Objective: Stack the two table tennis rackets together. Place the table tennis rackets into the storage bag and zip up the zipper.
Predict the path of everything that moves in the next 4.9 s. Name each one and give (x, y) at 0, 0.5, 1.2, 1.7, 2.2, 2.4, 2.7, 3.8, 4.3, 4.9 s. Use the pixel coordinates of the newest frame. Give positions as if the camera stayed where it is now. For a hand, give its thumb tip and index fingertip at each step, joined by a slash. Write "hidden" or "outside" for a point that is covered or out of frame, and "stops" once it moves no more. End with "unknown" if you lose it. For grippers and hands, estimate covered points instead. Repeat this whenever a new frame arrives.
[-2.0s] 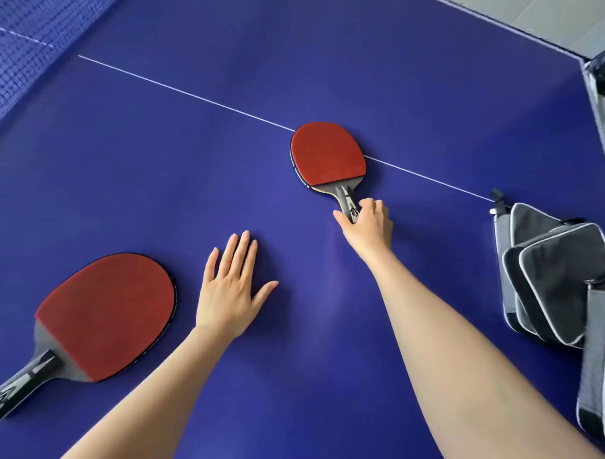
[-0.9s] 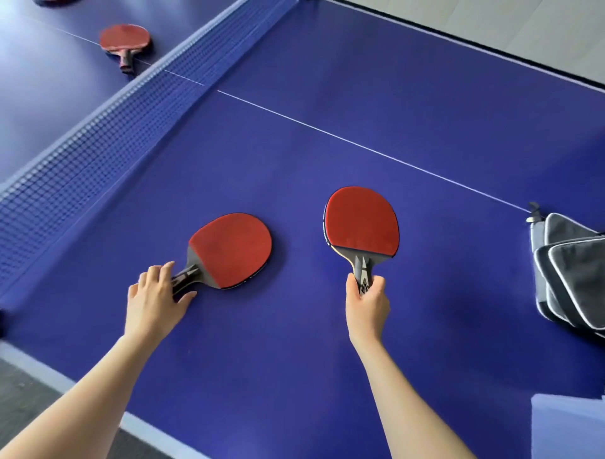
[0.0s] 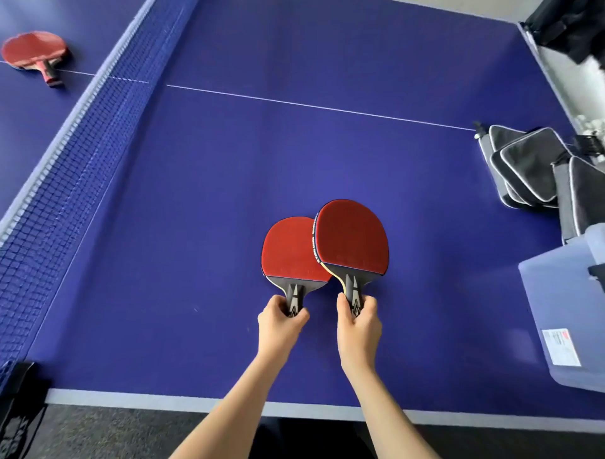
red table tennis racket with gray-black handle: (351, 251) (316, 262) (308, 268) (293, 269) (162, 282) (137, 287) (133, 291) (117, 287) stops
red table tennis racket with gray-black handle: (294, 260) (287, 281) (299, 298) hidden hidden hidden hidden hidden hidden hidden
left hand: (303, 314)/(293, 315) (295, 308)/(317, 316) (327, 311)/(311, 304) (304, 312)/(290, 307) (146, 336)/(138, 329) (113, 343)/(106, 337) (107, 348)/(102, 339) (159, 308)/(148, 266) (311, 316)/(306, 262) outside
right hand: (343, 293)/(351, 305) (317, 306)/(329, 312) (344, 288)/(351, 276) (319, 275)/(330, 265) (178, 295)/(199, 282) (146, 302)/(167, 291) (138, 305)/(161, 296) (211, 296)/(235, 268) (381, 340)/(408, 308) outside

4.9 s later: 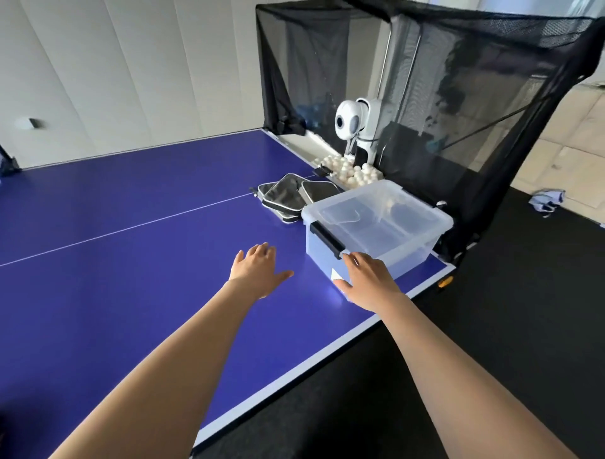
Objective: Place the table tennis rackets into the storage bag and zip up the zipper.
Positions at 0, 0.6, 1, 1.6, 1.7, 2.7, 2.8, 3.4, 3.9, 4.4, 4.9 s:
gray zippered racket bag with white piping: (321, 194) (321, 194) (321, 194) (321, 194) (321, 194) (322, 196) (319, 188) (276, 156) (218, 233) (157, 334) (96, 321)
left hand: (291, 269)/(272, 242) (330, 200)/(311, 191) (328, 192)/(312, 190) (326, 191)/(310, 194) (323, 194)/(308, 198) (316, 196)/(299, 197) (312, 189)/(297, 190) (271, 156)/(256, 163) (200, 240)/(185, 258) (117, 361)/(108, 366) (62, 333)/(42, 331)
right hand: (336, 276)/(344, 252) (367, 208)/(372, 192) (362, 191)/(363, 180) (352, 180)/(355, 178) (349, 182)/(353, 180) (332, 187)/(338, 182) (329, 179)/(334, 173) (293, 145)/(295, 133) (238, 215)/(235, 193) (177, 272)/(172, 250) (55, 262)/(44, 262)

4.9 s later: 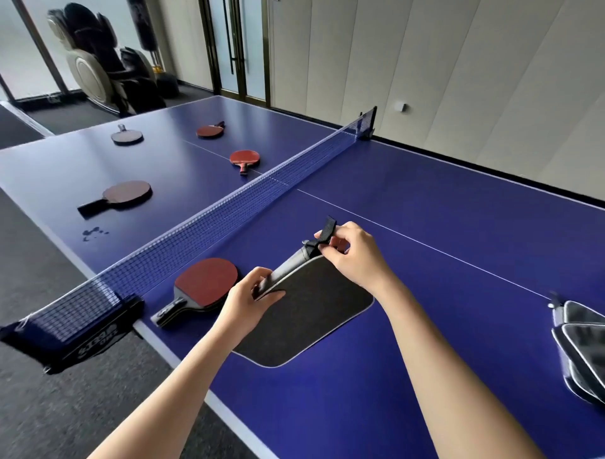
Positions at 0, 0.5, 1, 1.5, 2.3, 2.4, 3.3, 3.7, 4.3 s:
gray zippered racket bag with white piping: (302, 306) (313, 271) (317, 267) (304, 259) (323, 247) (327, 244) (333, 251) (329, 250) (339, 289)
left hand: (283, 292)/(277, 281) (304, 260)/(300, 246) (318, 247)/(317, 232) (302, 224)/(305, 223) (306, 217)/(302, 217) (308, 217)/(303, 218) (308, 249)/(298, 258) (301, 241)/(292, 250) (316, 260)/(308, 258)
right hand: (320, 245)/(316, 238) (343, 235)/(341, 229) (365, 222)/(370, 222) (387, 247)/(387, 245) (372, 286)/(369, 284) (369, 296)/(367, 294) (323, 315)/(323, 315) (324, 306)/(331, 315) (377, 304)/(360, 306)

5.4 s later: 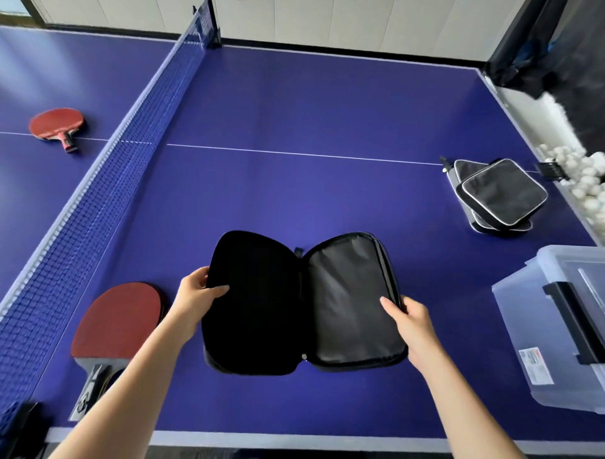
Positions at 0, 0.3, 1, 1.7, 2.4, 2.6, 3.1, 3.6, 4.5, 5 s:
red table tennis racket with gray-black handle: (113, 334) (113, 334) (113, 334) (113, 334) (120, 335) (119, 335) (125, 320) (230, 297) (358, 295) (355, 290)
gray zippered racket bag with white piping: (302, 305) (307, 316) stops
left hand: (226, 291)/(226, 273) (234, 309)/(233, 291) (272, 367)/(267, 300) (248, 323)/(234, 286) (108, 330)/(86, 324) (108, 330)/(94, 325) (121, 317)/(107, 316) (227, 291)/(208, 286) (333, 301)/(316, 298) (286, 296)/(266, 287)
right hand: (381, 299)/(377, 301) (385, 324)/(389, 335) (335, 357)/(335, 309) (314, 323)/(330, 290) (139, 331)/(174, 317) (141, 331)/(168, 322) (164, 317)/(184, 307) (267, 299)/(282, 290) (375, 298)/(384, 291) (377, 308)/(388, 301)

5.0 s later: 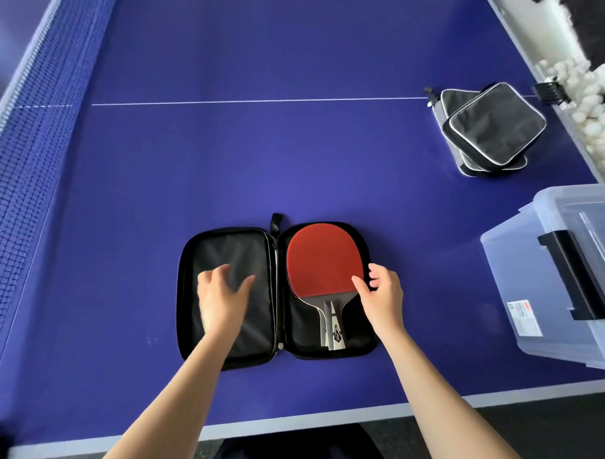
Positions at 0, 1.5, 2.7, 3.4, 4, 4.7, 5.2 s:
gray zippered racket bag with white piping: (278, 293) (292, 301) (326, 291) (334, 290) (300, 258) (227, 184) (227, 189)
left hand: (251, 277)/(229, 267) (260, 348)/(251, 294) (303, 276)/(280, 273) (318, 274)/(297, 274) (274, 250)/(255, 245) (208, 186)/(188, 207) (207, 190)/(189, 211)
right hand: (355, 277)/(367, 267) (303, 287)/(309, 277) (369, 278)/(370, 276) (380, 276)/(376, 266) (368, 243)/(370, 235) (263, 273)/(279, 279) (290, 282)/(294, 286)

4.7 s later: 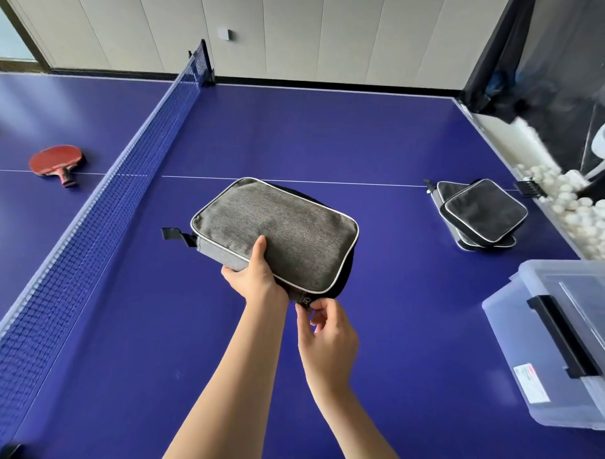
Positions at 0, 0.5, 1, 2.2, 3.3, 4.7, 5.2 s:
gray zippered racket bag with white piping: (277, 237) (277, 240) (288, 247) (314, 316) (318, 331) (131, 343) (128, 346)
left hand: (265, 236)/(244, 252) (264, 239)/(244, 255) (269, 242)/(250, 251) (299, 302)/(294, 269) (316, 315)/(312, 284) (110, 336)/(104, 320) (109, 339)/(100, 324)
right hand: (299, 306)/(311, 311) (320, 315)/(324, 318) (361, 304)/(365, 307) (395, 248)/(396, 244) (373, 264)/(391, 243) (147, 332)/(171, 324) (147, 336)/(176, 328)

